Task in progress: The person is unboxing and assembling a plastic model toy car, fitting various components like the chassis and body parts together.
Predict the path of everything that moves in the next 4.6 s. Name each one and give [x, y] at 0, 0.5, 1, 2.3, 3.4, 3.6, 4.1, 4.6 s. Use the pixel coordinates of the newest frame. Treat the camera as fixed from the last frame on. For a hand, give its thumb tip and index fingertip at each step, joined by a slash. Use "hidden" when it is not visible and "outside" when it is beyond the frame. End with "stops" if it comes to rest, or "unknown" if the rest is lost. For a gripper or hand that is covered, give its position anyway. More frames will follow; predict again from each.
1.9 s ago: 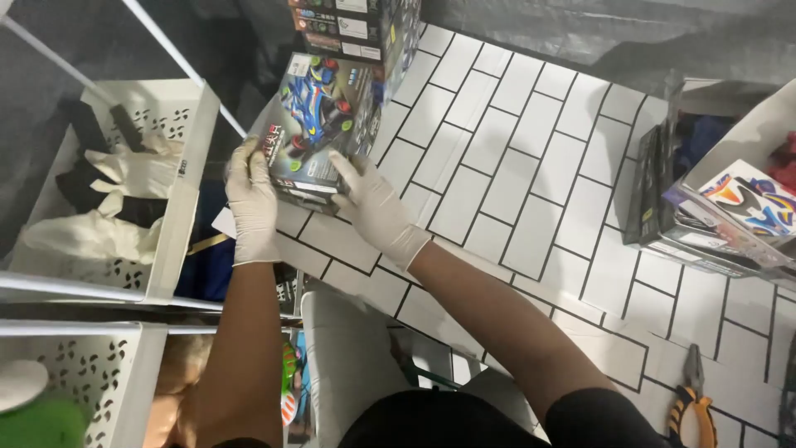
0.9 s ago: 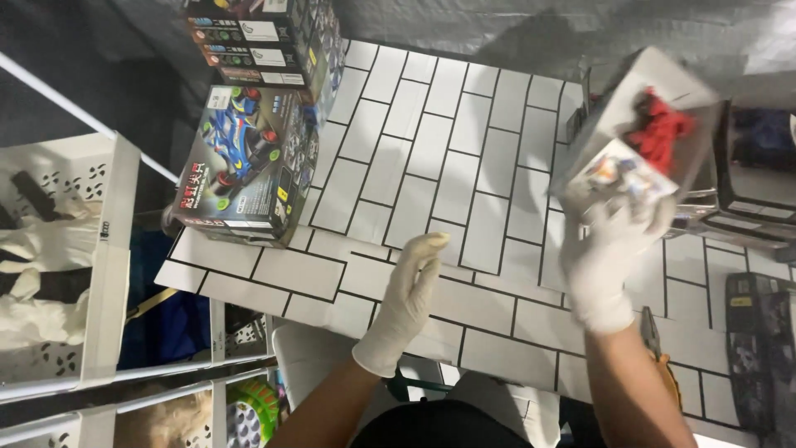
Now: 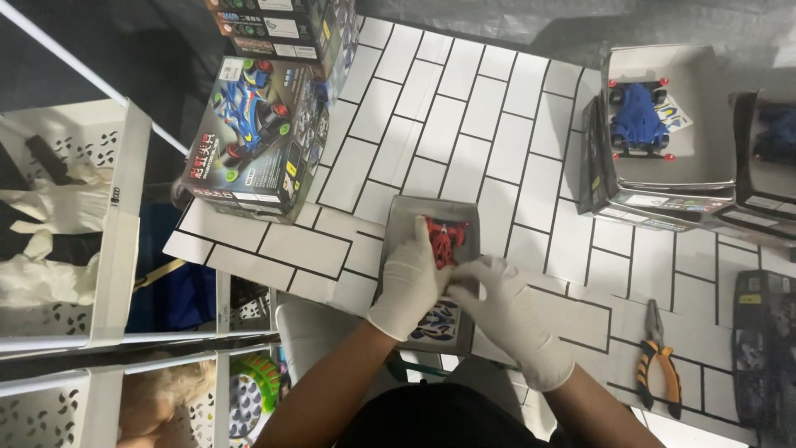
red toy car body shell: [442, 241] [434, 242] [441, 245] [426, 242] [438, 252] [424, 241] [409, 233] [410, 237]
black toy car chassis: [443, 249] [432, 245] [434, 250] [420, 262] [428, 272] [414, 260] [399, 250] [404, 253]
left hand: [452, 271]/[418, 220] [445, 266]/[414, 206] [457, 274]/[413, 210] [436, 272]/[414, 225] [428, 271]/[441, 262] [431, 267]/[440, 256] [427, 264]/[430, 250] [412, 265]/[413, 255]
right hand: [446, 298]/[452, 279] [459, 219]/[458, 222] [468, 210]/[472, 215] [427, 249]/[429, 229] [446, 261]/[448, 241] [445, 261]/[452, 232] [423, 290]/[436, 262] [425, 295]/[437, 275]

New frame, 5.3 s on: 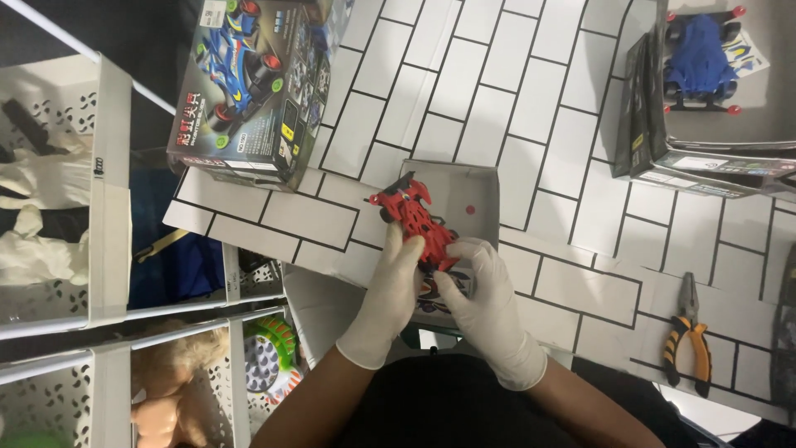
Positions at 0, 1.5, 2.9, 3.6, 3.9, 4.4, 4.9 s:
red toy car body shell: [418, 225] [443, 198] stops
black toy car chassis: [415, 229] [397, 243] [442, 250] [429, 257] [430, 267] [430, 278] [415, 272]
left hand: [416, 240]/[399, 208] [385, 222]/[408, 217] [439, 258]/[459, 232] [433, 250]/[449, 238] [439, 255]/[452, 257] [426, 280]/[429, 259] [417, 257]/[416, 231]
right hand: [436, 274]/[447, 251] [466, 277]/[473, 242] [445, 245]/[442, 235] [442, 232]/[440, 217] [439, 242]/[438, 231] [443, 254]/[442, 248] [463, 225]/[459, 205]

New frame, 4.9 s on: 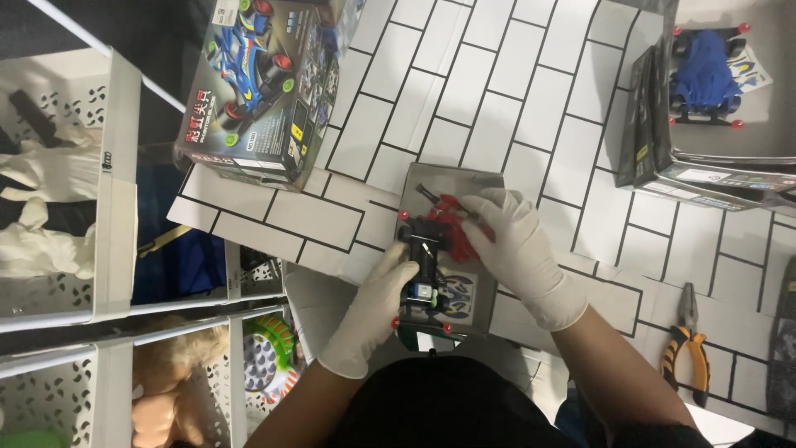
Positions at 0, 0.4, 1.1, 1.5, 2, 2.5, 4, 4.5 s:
red toy car body shell: [455, 227] [445, 222] [445, 214] [495, 224] [482, 250] [487, 275] [465, 252] [471, 232]
black toy car chassis: [423, 271] [415, 269] [409, 255] [439, 244] [456, 223] [456, 223] [456, 223] [448, 227]
left hand: [424, 257]/[422, 231] [413, 280]/[413, 240] [414, 275]/[375, 208] [456, 249]/[418, 200] [466, 254]/[479, 244] [478, 279]/[497, 255] [469, 253]/[465, 233] [455, 266]/[428, 204]
right hand: [469, 226]/[466, 206] [448, 250]/[450, 211] [445, 244]/[454, 198] [480, 237]/[505, 201] [501, 258]/[514, 233] [499, 259]/[509, 246] [467, 266]/[497, 211] [509, 254]/[509, 258]

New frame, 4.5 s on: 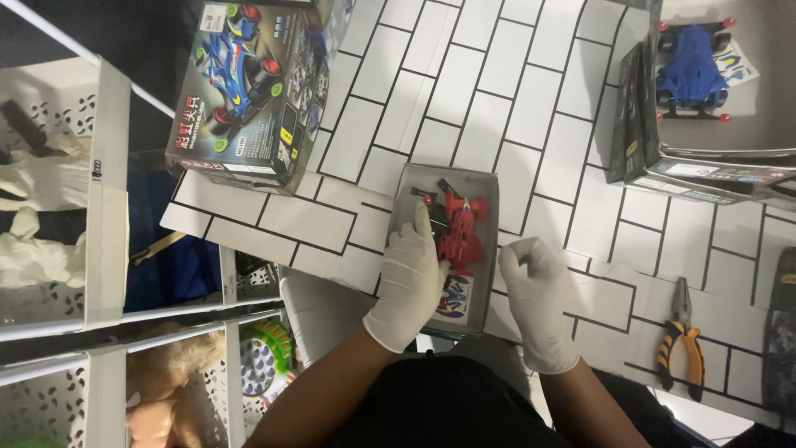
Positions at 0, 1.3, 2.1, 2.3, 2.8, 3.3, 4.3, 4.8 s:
red toy car body shell: [461, 233] [469, 199] [461, 203] stops
black toy car chassis: [437, 228] [426, 245] [434, 263] stops
metal axle with black wheel: hidden [429, 221] [431, 243] [433, 244] [424, 237] [431, 237] hidden hidden
left hand: [447, 266]/[418, 206] [426, 259]/[403, 206] [431, 249]/[424, 250] [441, 254]/[433, 249] [421, 243]/[418, 232] [430, 240]/[422, 236] [435, 245]/[433, 234] [433, 245]/[427, 229]
right hand: [500, 254]/[499, 258] [457, 261]/[462, 220] [453, 265]/[452, 241] [453, 257]/[450, 244] [456, 243]/[467, 202] [456, 245]/[470, 221] [439, 271]/[445, 269] [443, 270]/[444, 267]

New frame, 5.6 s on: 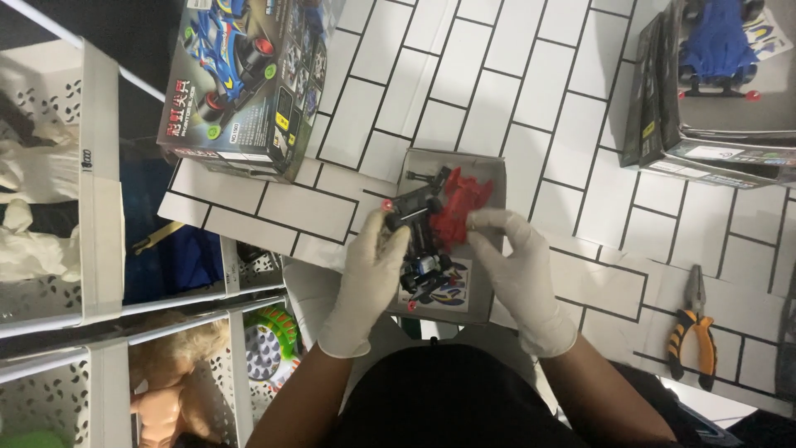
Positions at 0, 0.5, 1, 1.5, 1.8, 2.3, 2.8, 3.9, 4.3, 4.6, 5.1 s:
black toy car chassis: [420, 244] [440, 263] [425, 274] [425, 274] [425, 274] [425, 274] [425, 274] [425, 274] [425, 274] [425, 274] [427, 248]
metal axle with black wheel: hidden [442, 231] [497, 218] [458, 251] [469, 223] [475, 208] [466, 195] [475, 214] [460, 196] [451, 185] [452, 183]
left hand: [408, 231]/[408, 216] [426, 236]/[424, 228] [399, 227]/[392, 206] [457, 266]/[468, 237] [460, 232]/[473, 211] [458, 204]/[462, 180] [476, 214]/[467, 194] [470, 222]/[487, 192] [465, 209]/[474, 188] [416, 193]/[431, 150] [412, 235]/[399, 187]
right hand: [467, 238]/[468, 221] [453, 233]/[454, 221] [509, 226]/[501, 212] [452, 250]/[450, 252] [467, 228]/[460, 226] [466, 192]/[462, 186] [473, 182]/[462, 179] [475, 217]/[469, 199] [467, 207]/[459, 196] [465, 188]/[452, 170] [457, 219]/[454, 205]

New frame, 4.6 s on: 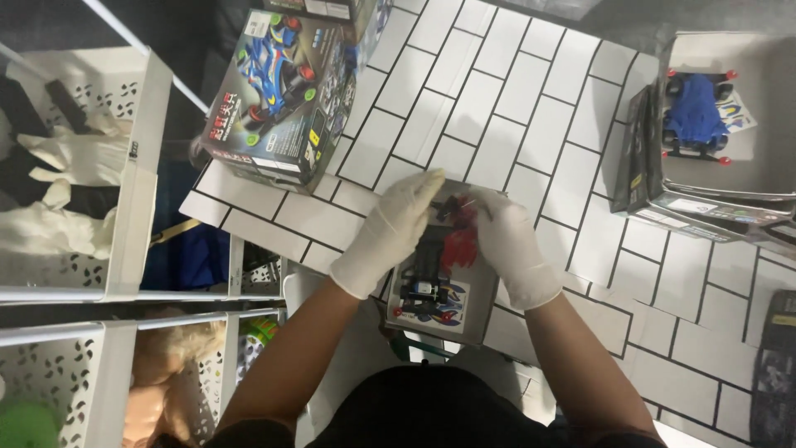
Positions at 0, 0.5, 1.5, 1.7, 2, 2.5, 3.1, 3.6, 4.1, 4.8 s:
black toy car chassis: [427, 274] [438, 256] [437, 297] [434, 295] [432, 293] [421, 253] [399, 230] [439, 267] [439, 267] [444, 259]
left hand: [428, 211]/[446, 174] [424, 244]/[415, 202] [449, 290]/[444, 285] [449, 285]/[447, 276] [443, 279]/[438, 271] [426, 245]/[424, 238] [407, 237]/[391, 220] [455, 289]/[459, 229] [464, 230]/[464, 215] [439, 250]/[428, 230]
right hand: [472, 212]/[461, 195] [463, 238]/[461, 226] [441, 246]/[438, 233] [435, 247]/[436, 233] [433, 242]/[434, 225] [459, 233]/[459, 210] [529, 260]/[520, 251] [468, 273]/[461, 257] [464, 221]/[462, 215] [484, 248]/[480, 239]

